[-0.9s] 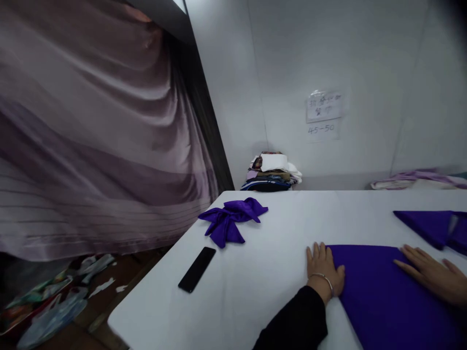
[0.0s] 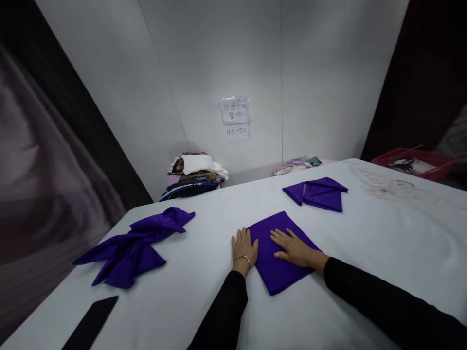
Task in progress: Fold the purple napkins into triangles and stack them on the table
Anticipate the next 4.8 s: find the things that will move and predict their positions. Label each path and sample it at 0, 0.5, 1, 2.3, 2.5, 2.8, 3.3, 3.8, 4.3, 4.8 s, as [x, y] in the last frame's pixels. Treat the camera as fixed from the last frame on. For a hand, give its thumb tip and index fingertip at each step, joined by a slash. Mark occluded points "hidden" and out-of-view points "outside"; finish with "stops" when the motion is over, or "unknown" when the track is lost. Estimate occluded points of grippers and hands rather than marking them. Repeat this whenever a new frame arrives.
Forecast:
purple satin napkin: [282, 251] [282, 251] [282, 251] [282, 251] [282, 251] [282, 251] [282, 251] [285, 248] [274, 266] [272, 277]
left hand: [256, 240]/[248, 230] [261, 242]/[253, 230] [291, 299]/[278, 266] unknown

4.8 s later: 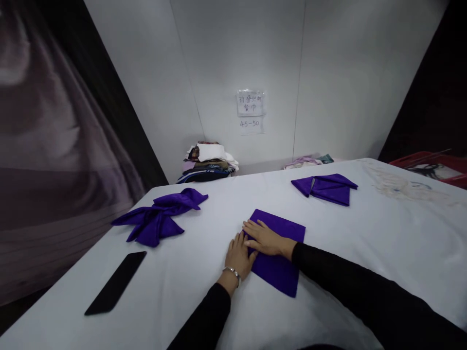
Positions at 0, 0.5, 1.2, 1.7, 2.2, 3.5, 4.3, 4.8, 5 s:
purple satin napkin: [277, 251] [277, 251] [272, 246] [271, 245] [270, 240] [268, 238] stops
left hand: [254, 249]/[248, 234] [256, 250]/[247, 236] [258, 251]/[254, 235] [273, 291]/[277, 274] [269, 273]/[276, 271] [271, 259]/[271, 262] [252, 255]/[245, 237] [239, 248]/[237, 237] [238, 248]/[236, 239]
right hand: [246, 244]/[242, 227] [262, 213]/[263, 206] [302, 226]/[298, 227] [306, 227]/[302, 224] [302, 279]/[286, 259] [283, 249]/[283, 250] [270, 229]/[274, 232] [269, 224]/[269, 221] [269, 224]/[269, 217]

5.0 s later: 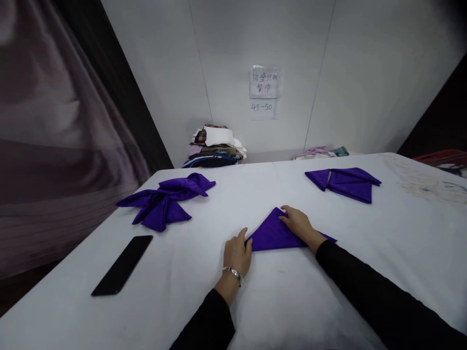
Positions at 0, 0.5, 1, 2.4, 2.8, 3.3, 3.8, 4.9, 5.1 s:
purple satin napkin: [277, 232] [278, 232] [279, 231] [288, 229] [283, 229] stops
left hand: [248, 239]/[246, 229] [246, 239]/[244, 232] [262, 232]/[262, 223] [280, 232]/[273, 219] [275, 234]/[273, 220] [281, 233]/[273, 220] [280, 235]/[273, 220] [278, 242]/[267, 225] [277, 242]/[266, 224]
right hand: [282, 217]/[281, 209] [283, 215]/[282, 209] [282, 215]/[281, 209] [324, 234]/[318, 222] [278, 260]/[275, 229] [323, 247]/[321, 224] [273, 240]/[270, 220] [275, 237]/[271, 221] [272, 231]/[269, 214]

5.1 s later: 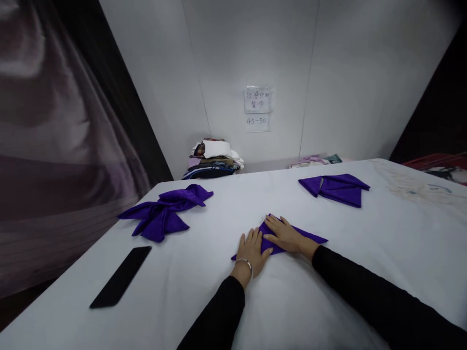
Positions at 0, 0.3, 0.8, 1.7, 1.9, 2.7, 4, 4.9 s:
left hand: [271, 249]/[261, 232] [268, 248]/[259, 232] [277, 242]/[265, 225] [263, 248]/[253, 231] [276, 248]/[265, 230] [276, 247]/[263, 230] [258, 251]/[247, 235] [236, 261]/[228, 249]

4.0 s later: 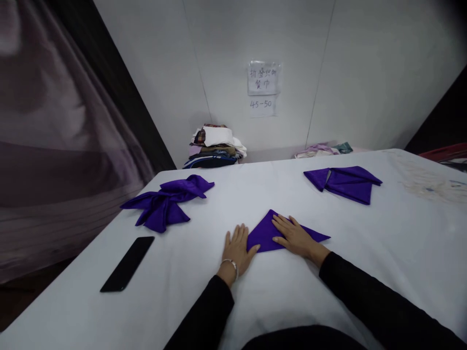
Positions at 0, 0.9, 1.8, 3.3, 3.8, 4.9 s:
left hand: [257, 245]/[248, 228] [235, 255]/[228, 242] [267, 243]/[259, 225] [284, 230]/[275, 215] [274, 232]/[275, 218] [275, 231]/[274, 215]

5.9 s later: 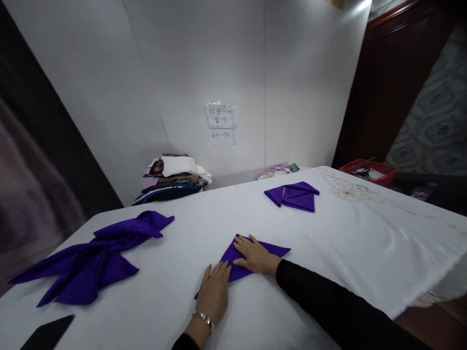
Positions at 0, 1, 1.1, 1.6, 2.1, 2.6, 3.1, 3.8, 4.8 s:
purple satin napkin: [242, 260] [235, 272] [233, 271] [232, 278] [242, 286] [244, 292] [248, 267] stops
left hand: [223, 285]/[234, 267] [224, 311]/[227, 287] [226, 312]/[228, 288] [237, 316]/[232, 307] [231, 283]/[236, 280] [230, 301]/[233, 284] [230, 271]/[231, 261] [230, 269]/[232, 261] [226, 270]/[227, 259]
right hand: [235, 263]/[233, 244] [248, 292]/[230, 284] [245, 302]/[227, 289] [239, 310]/[227, 300] [254, 289]/[242, 291] [257, 320]/[242, 321] [256, 261]/[255, 259] [258, 243]/[259, 245] [259, 237]/[258, 241]

